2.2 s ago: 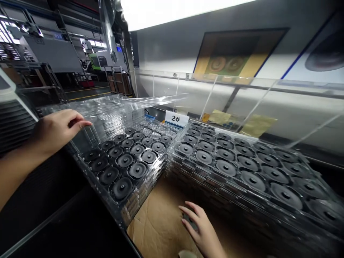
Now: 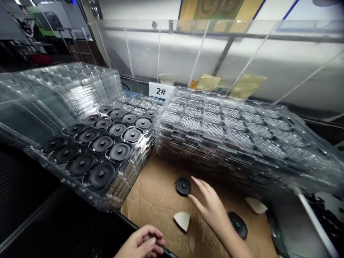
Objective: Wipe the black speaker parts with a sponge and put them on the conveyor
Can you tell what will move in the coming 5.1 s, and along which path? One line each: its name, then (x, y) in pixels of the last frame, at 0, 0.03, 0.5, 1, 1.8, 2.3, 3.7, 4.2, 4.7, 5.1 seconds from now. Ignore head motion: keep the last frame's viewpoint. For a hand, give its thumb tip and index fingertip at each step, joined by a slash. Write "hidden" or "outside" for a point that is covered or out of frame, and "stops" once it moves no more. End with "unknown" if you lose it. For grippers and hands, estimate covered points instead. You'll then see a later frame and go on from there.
black oval speaker part: (183, 186) (183, 186) (198, 238) (178, 224) (181, 230) (191, 240) (204, 253) outside outside (192, 235)
white wedge sponge: (182, 220) (182, 220) (182, 220) (182, 220) (198, 223) (208, 240) outside (223, 250) (199, 233) (205, 249)
left hand: (157, 236)/(160, 237) (159, 234)/(162, 235) outside/(187, 214) (166, 217)/(172, 207) (176, 233)/(176, 212) (188, 240)/(185, 219) outside/(203, 237) outside outside/(203, 240) (185, 231)/(187, 218)
right hand: (193, 192)/(192, 179) (189, 190)/(190, 176) outside/(203, 212) (196, 222)/(194, 208) (205, 228)/(197, 214) (211, 246)/(199, 231) outside (229, 257)/(210, 246) (216, 247)/(200, 230) (206, 250)/(199, 236)

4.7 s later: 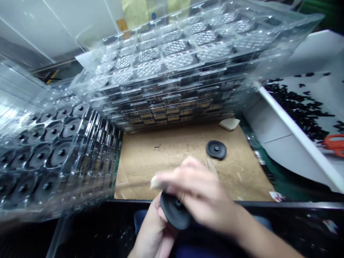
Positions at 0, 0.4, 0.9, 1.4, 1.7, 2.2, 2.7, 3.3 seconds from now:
black oval speaker part: (175, 208) (167, 185) (171, 185) (164, 195) (162, 197) (169, 196) (164, 194) (159, 186)
white wedge sponge: (157, 183) (194, 185) (184, 177) (174, 218) (170, 223) (187, 199) (182, 207) (188, 189)
left hand: (169, 202)/(177, 183) (156, 186)/(164, 173) (165, 190)/(165, 173) (166, 202)/(160, 176) (161, 204)/(157, 177) (163, 196)/(161, 175) (163, 197)/(157, 174) (150, 193)/(149, 171)
right hand: (175, 185)/(159, 180) (195, 185)/(189, 178) (190, 178)/(181, 168) (168, 209)/(156, 214) (168, 210)/(153, 212) (194, 203)/(178, 198) (182, 204)/(170, 205) (190, 183)/(184, 183)

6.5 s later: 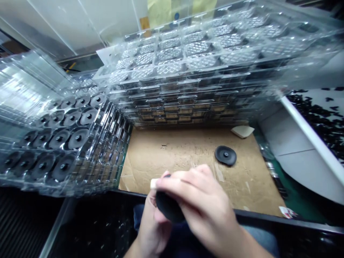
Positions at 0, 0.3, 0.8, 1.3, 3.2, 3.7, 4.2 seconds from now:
black oval speaker part: (169, 204) (167, 190) (170, 191) (176, 194) (173, 207) (182, 212) (188, 230)
white wedge sponge: (155, 184) (164, 175) (201, 174) (166, 210) (215, 201) (186, 202) hidden
left hand: (165, 199)/(170, 178) (166, 202)/(160, 173) (161, 202)/(166, 172) (179, 202)/(177, 180) (169, 226)/(166, 180) (184, 215)/(179, 185) (191, 221)/(190, 206)
right hand: (184, 189)/(166, 184) (178, 178)/(165, 174) (197, 173)/(191, 166) (186, 215)/(166, 209) (219, 196)/(209, 187) (193, 203)/(174, 205) (192, 209)/(176, 211)

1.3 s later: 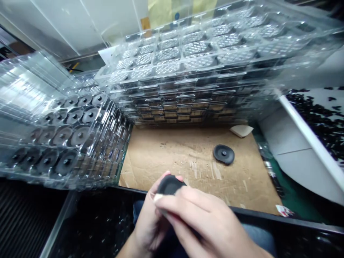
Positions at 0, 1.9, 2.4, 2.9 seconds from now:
black oval speaker part: (171, 188) (166, 198) (176, 205) (181, 221)
white wedge sponge: (160, 201) (208, 195) (178, 194) hidden
left hand: (173, 194)/(173, 175) (161, 215)/(161, 174) (178, 207)/(175, 180) (183, 212)/(184, 199)
right hand: (178, 205)/(159, 199) (212, 190)/(203, 182) (185, 194)/(168, 197) (183, 199)/(168, 202)

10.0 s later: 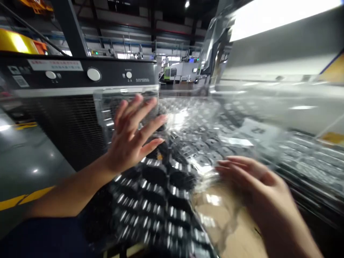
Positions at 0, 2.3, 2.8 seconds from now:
clear plastic tray: (188, 158) (117, 216) (118, 206)
left hand: (159, 138)/(164, 113) (63, 218)/(53, 232) (75, 217)/(69, 225)
right hand: (220, 164)/(219, 159) (161, 205)/(161, 205) (155, 192)/(156, 188)

